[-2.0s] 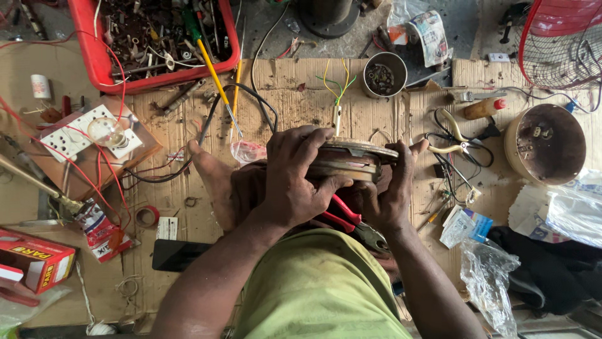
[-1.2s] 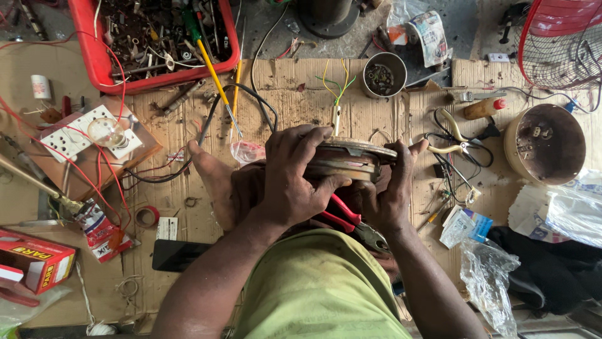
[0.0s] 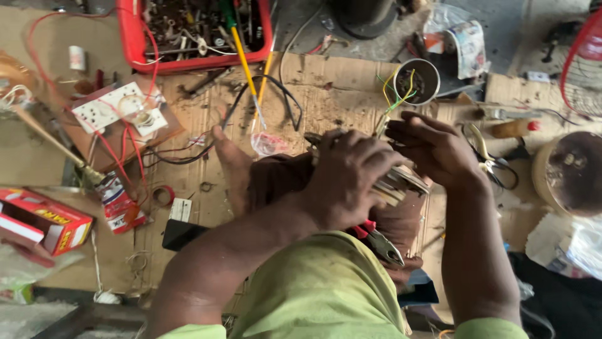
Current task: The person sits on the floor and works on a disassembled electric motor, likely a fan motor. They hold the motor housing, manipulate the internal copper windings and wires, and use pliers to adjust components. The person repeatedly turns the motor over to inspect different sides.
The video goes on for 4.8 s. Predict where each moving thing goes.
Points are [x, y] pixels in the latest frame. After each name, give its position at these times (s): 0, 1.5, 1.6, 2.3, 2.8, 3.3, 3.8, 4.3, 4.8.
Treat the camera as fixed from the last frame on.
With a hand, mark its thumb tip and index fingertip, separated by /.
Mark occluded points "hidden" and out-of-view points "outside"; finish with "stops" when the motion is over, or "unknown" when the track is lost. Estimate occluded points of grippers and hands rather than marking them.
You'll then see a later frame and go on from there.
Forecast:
round metal fan motor with shaft and wires: [372, 171] [370, 174] [371, 173] [363, 167] [367, 166] [368, 171] [363, 164] [360, 174] [357, 170]
left hand: [384, 199]/[400, 156] [393, 199]/[410, 160] [391, 197]/[410, 159] [362, 197]/[343, 111] [374, 189]/[365, 104] [374, 180]/[384, 125] [366, 168]/[391, 131] [362, 196]/[383, 155] [357, 198]/[374, 162]
right hand: [418, 123]/[404, 116] [382, 122]/[379, 122] [392, 120]/[377, 123] [384, 121]/[367, 120] [391, 135]/[377, 132] [390, 142]/[376, 127] [386, 137]/[373, 126] [384, 121]/[365, 126] [377, 132]/[368, 126]

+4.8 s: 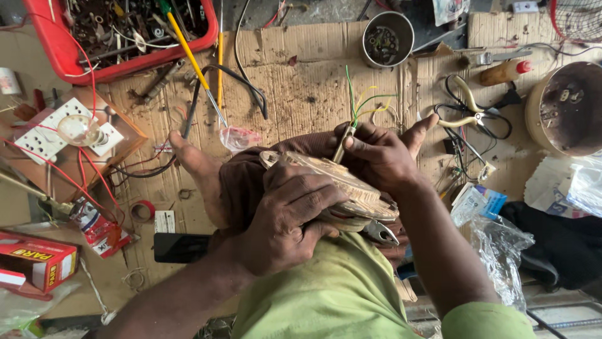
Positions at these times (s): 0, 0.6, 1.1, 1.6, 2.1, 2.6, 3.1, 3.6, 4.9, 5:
round metal fan motor with shaft and wires: [331, 190] [328, 194] [327, 195] [324, 195] [324, 195] [323, 194] [324, 198] [322, 197] [325, 201] [326, 201]
left hand: [332, 229]/[344, 195] [331, 236]/[341, 194] [327, 220]/[343, 202] [327, 216]/[341, 200] [328, 213]/[340, 199] [327, 214]/[342, 200] [325, 209]/[340, 195] [329, 221]/[353, 201] [336, 226]/[353, 209] [333, 228]/[354, 210]
right hand: [350, 139]/[340, 130] [367, 128]/[331, 128] [343, 147]/[339, 143] [352, 143]/[334, 133] [349, 135]/[338, 134] [349, 141]/[334, 136] [339, 138]/[335, 148] [330, 140]/[331, 144] [337, 140]/[329, 139] [342, 141]/[330, 139]

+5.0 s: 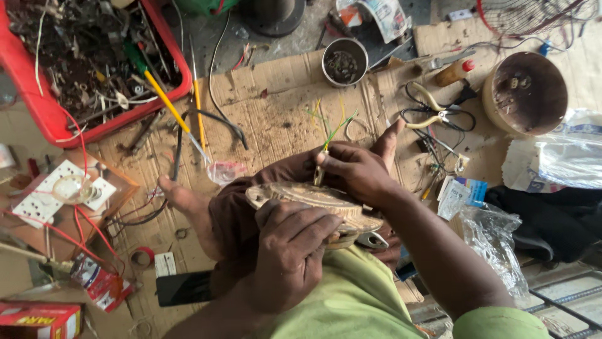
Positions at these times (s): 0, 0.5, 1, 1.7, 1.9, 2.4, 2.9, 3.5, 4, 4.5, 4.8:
round metal fan motor with shaft and wires: [315, 213] [305, 225] [304, 237] [299, 222] [301, 217] [308, 211] [308, 210] [299, 206] [302, 193] [304, 170] [315, 140]
left hand: [323, 235]/[338, 214] [309, 271]/[303, 254] [302, 301]/[279, 261] [297, 258]/[284, 236] [301, 237]/[286, 217] [304, 216]/[287, 199] [301, 215]/[287, 200] [302, 253]/[283, 226] [289, 212]/[268, 191] [277, 147]/[257, 121] [203, 202]/[176, 174]
right hand: [322, 155]/[311, 155] [369, 272]/[346, 214] [365, 285]/[343, 226] [366, 252]/[354, 227] [371, 237]/[359, 216] [374, 224]/[361, 207] [375, 220]/[360, 203] [356, 133]/[352, 130] [366, 141]/[353, 136] [353, 160]/[339, 164] [365, 125]/[349, 137]

